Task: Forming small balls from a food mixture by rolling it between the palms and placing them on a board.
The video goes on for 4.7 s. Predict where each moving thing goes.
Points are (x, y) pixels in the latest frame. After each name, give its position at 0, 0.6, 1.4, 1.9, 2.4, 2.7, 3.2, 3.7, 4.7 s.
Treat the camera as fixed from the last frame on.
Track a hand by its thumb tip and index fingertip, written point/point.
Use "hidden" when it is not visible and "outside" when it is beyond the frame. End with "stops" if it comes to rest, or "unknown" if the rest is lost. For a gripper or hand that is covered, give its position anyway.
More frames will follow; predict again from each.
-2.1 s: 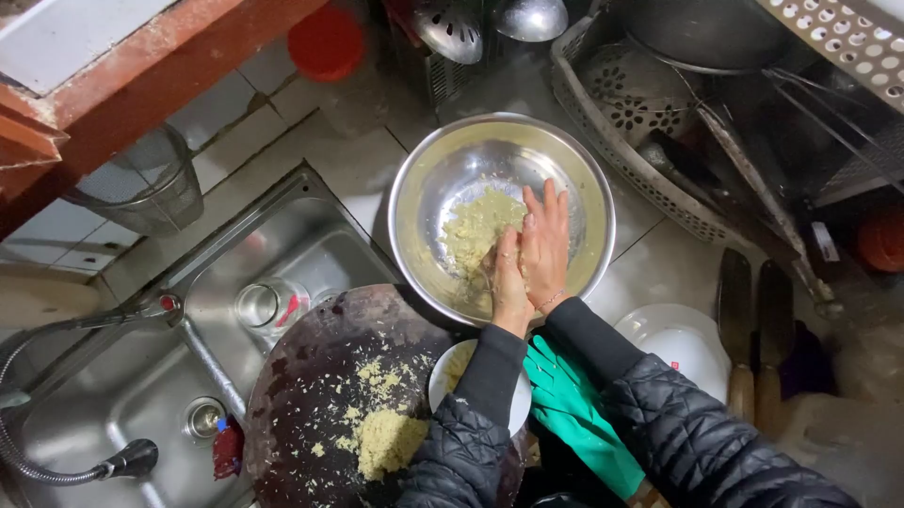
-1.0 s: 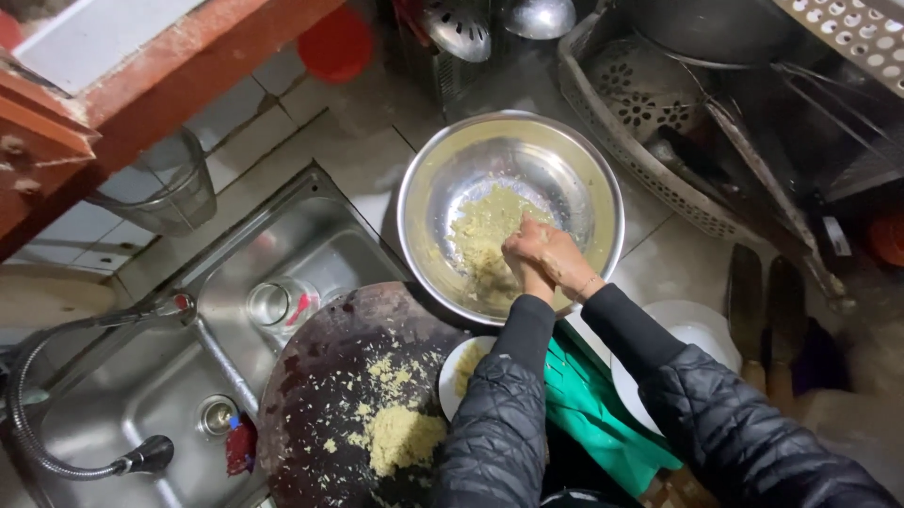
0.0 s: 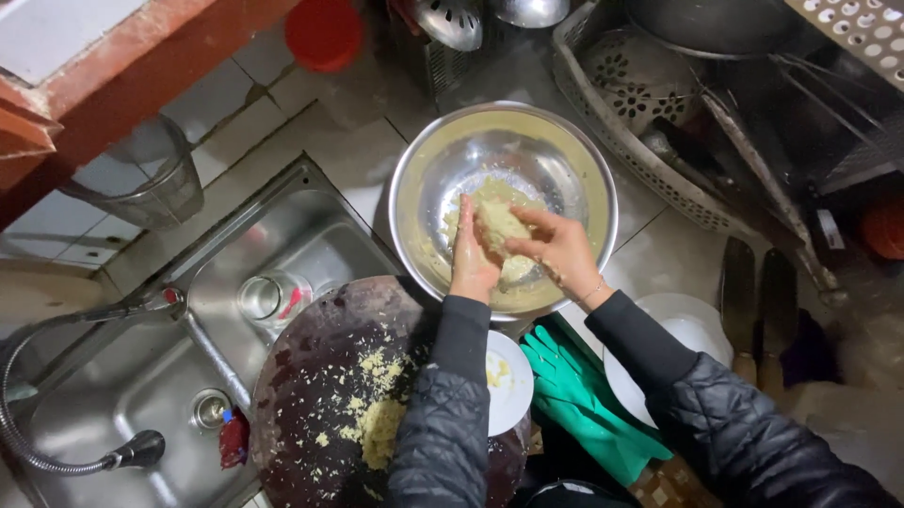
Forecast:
oval lump of pressed yellow pulp: (500, 229) hidden hidden hidden (534, 217) (533, 217) (520, 234) (511, 226) hidden
left hand: (463, 194)/(496, 193) (486, 214)/(508, 212) (501, 214)/(520, 229) (506, 216)/(524, 225) (508, 215)/(527, 213) (506, 204)/(529, 218) (489, 184)/(518, 216) (461, 200)/(501, 204) (510, 207)/(528, 224)
right hand: (501, 245)/(514, 208) (488, 220)/(494, 190) (498, 217)/(505, 193) (486, 214)/(489, 225) (480, 221)/(507, 214) (479, 225)/(514, 209) (515, 197)/(507, 199) (516, 188)/(496, 193) (512, 208)/(508, 180)

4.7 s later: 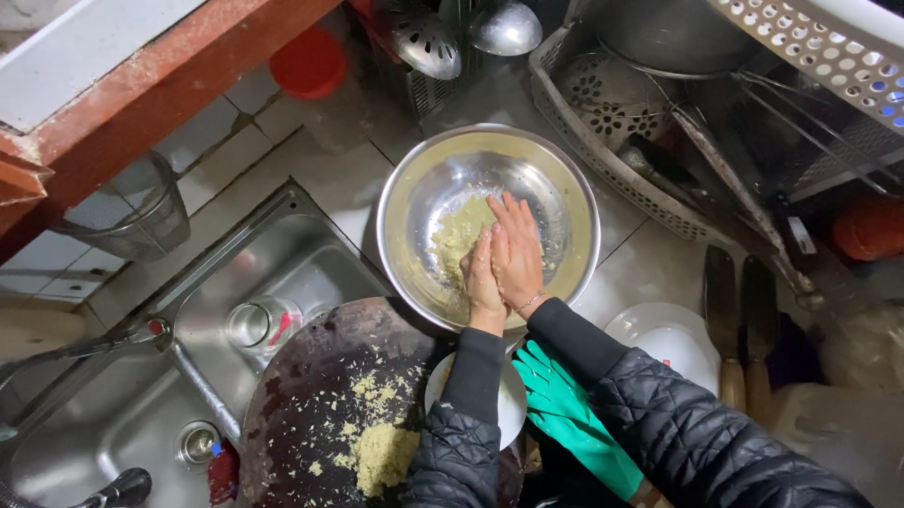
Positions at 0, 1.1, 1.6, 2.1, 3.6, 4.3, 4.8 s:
left hand: (494, 225)/(512, 240) (455, 237)/(503, 242) (459, 242)/(501, 243) (480, 229)/(511, 231) (490, 235)/(504, 249) (502, 222)/(513, 230) (498, 218)/(516, 226)
right hand: (496, 226)/(490, 199) (471, 267)/(470, 253) (472, 280)/(475, 276) (477, 246)/(495, 268) (485, 236)/(492, 204) (472, 248)/(483, 246) (487, 234)/(488, 238)

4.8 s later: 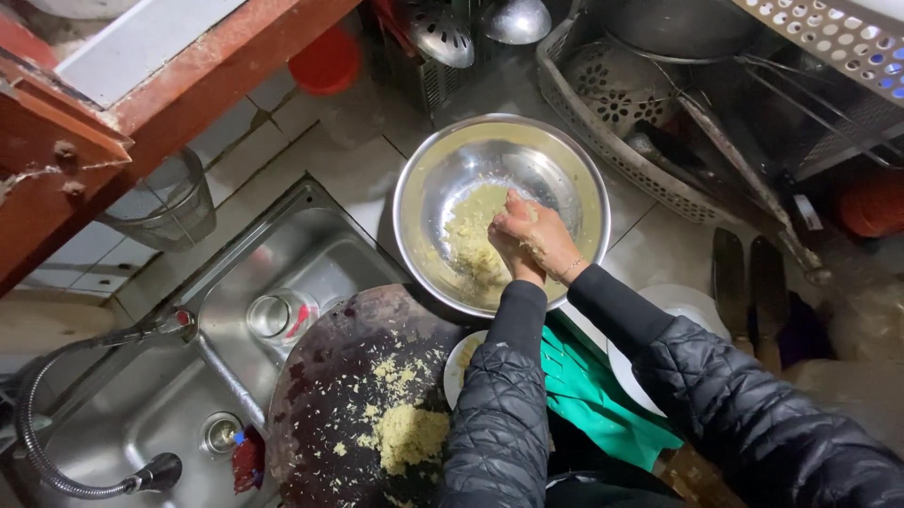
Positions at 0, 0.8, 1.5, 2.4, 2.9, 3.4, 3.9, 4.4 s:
left hand: (508, 206)/(525, 213) (473, 205)/(490, 210) (482, 222)/(502, 223) (514, 205)/(537, 218) (498, 198)/(522, 207) (499, 199)/(526, 213) (505, 208)/(516, 213) (528, 210)/(532, 207)
right hand: (499, 218)/(499, 224) (502, 251)/(507, 210) (496, 217)/(503, 192) (511, 215)/(515, 194) (502, 212)/(509, 183) (521, 201)/(525, 169) (494, 215)/(493, 221) (496, 220)/(510, 210)

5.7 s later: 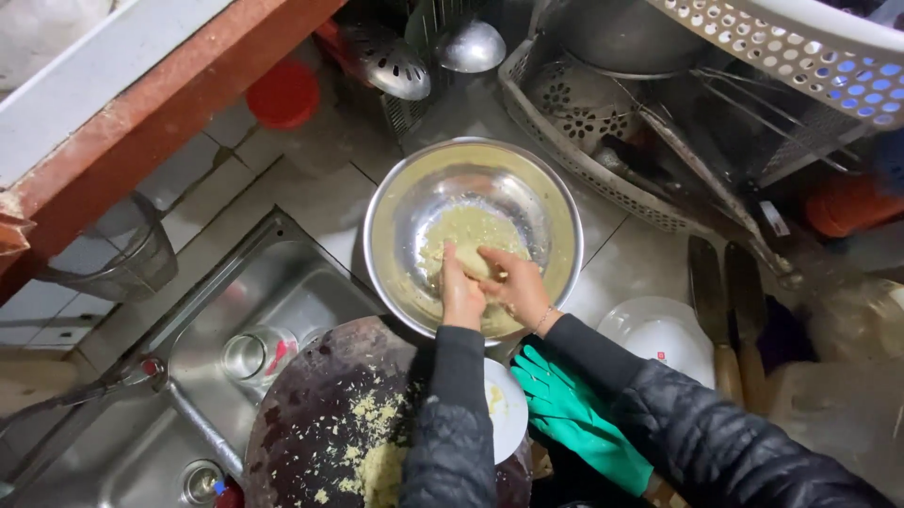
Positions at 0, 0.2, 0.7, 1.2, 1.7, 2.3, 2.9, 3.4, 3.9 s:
left hand: (446, 234)/(465, 245) (427, 237)/(447, 232) (490, 276)/(495, 237) (463, 277)/(484, 253) (444, 258)/(471, 250) (453, 243)/(476, 255) (481, 230)/(501, 233) (487, 239)/(507, 249) (491, 267)/(489, 269)
right hand: (477, 286)/(482, 248) (476, 283)/(480, 244) (463, 253)/(468, 222) (478, 241)/(490, 199) (465, 251)/(472, 224) (468, 295)/(459, 277) (488, 228)/(487, 202) (474, 238)/(476, 259) (460, 255)/(474, 250)

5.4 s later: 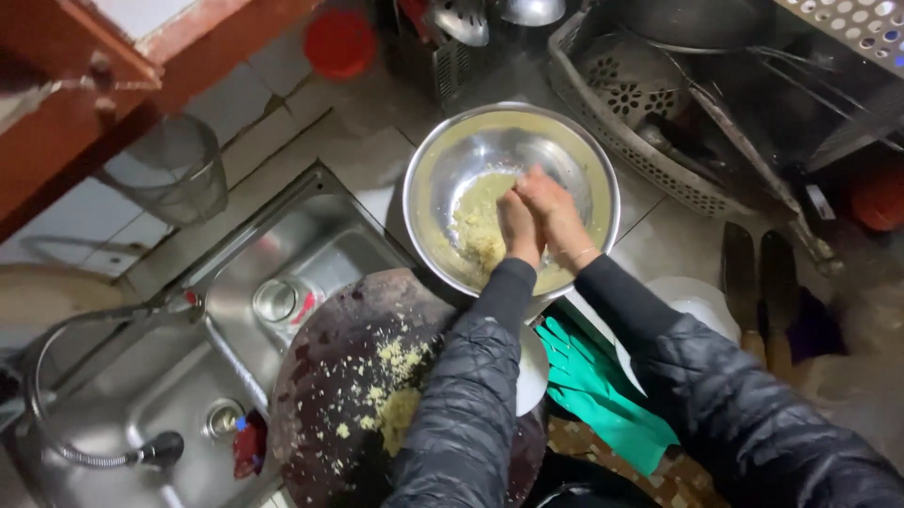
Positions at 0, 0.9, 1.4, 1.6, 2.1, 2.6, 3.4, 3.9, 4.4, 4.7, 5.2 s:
oval lump of pressed yellow pulp: hidden (448, 287) (267, 392) (256, 406) outside stops
heap of minced yellow mixture: (398, 418) (398, 418) (398, 418) (398, 418) (398, 418) (446, 419) (418, 441) (418, 441) (432, 442) (423, 446) (439, 437)
small white saucer: (514, 370) (514, 370) (514, 370) (514, 370) (546, 333) (520, 366) (582, 379) (555, 374) (431, 315) stops
bunch of pale yellow chunks: (511, 326) (511, 326) (511, 326) (511, 326) (533, 320) (507, 361) (569, 372) (540, 369) (420, 310) (418, 318) (418, 318)
left hand: (549, 153)/(546, 167) (448, 267)/(437, 247) (270, 400)/(243, 385) (227, 401)/(248, 403) (446, 399)/(389, 380) (462, 423)/(443, 358) (480, 390)/(476, 333) (413, 387)/(405, 347) (446, 462)/(427, 401) (436, 453)/(399, 411) (470, 438)/(441, 391)
right hand: (520, 184)/(515, 183) (703, 210)/(655, 217) (737, 265)/(715, 263) (702, 273)/(680, 267) (528, 335)/(534, 321) (562, 365)/(571, 358) (628, 390)/(637, 383) (596, 383)/(603, 375) (468, 324)/(475, 321) (443, 388)/(452, 387) (477, 417)/(462, 401)

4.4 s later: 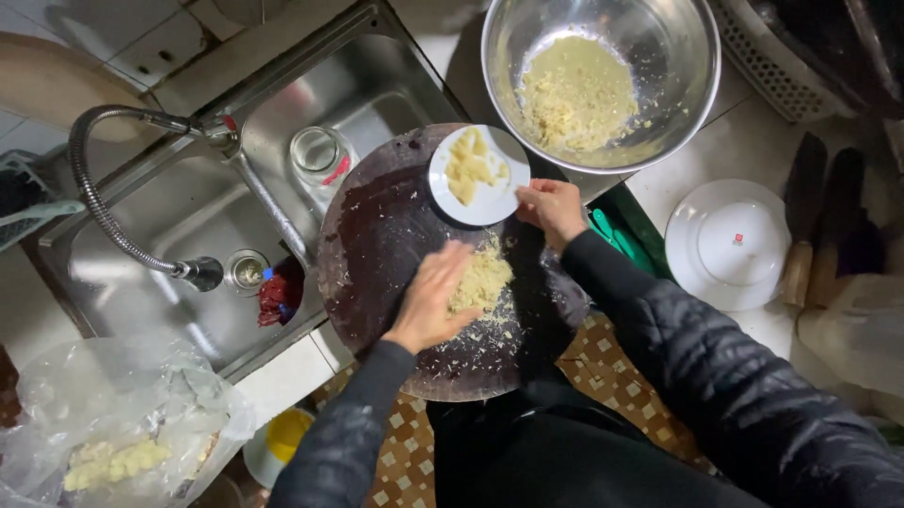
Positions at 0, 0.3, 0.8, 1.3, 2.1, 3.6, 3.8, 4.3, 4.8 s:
heap of minced yellow mixture: (480, 279) (470, 283) (485, 279) (487, 312) (488, 291) (444, 275) (457, 264) (459, 257) (435, 262)
left hand: (481, 309)/(468, 254) (475, 298)/(438, 261) (506, 293)/(481, 248) (494, 341)/(488, 292) (512, 293)/(504, 283) (435, 234)/(450, 244) (441, 230)/(457, 238) (439, 229)/(456, 236) (418, 233)/(436, 239)
right hand: (516, 188)/(521, 189) (487, 243)/(492, 247) (513, 278)/(498, 262) (531, 314)/(527, 280) (545, 302)/(541, 289) (487, 164)/(480, 153) (467, 156)/(465, 142) (457, 191)/(444, 176) (469, 211)/(449, 191)

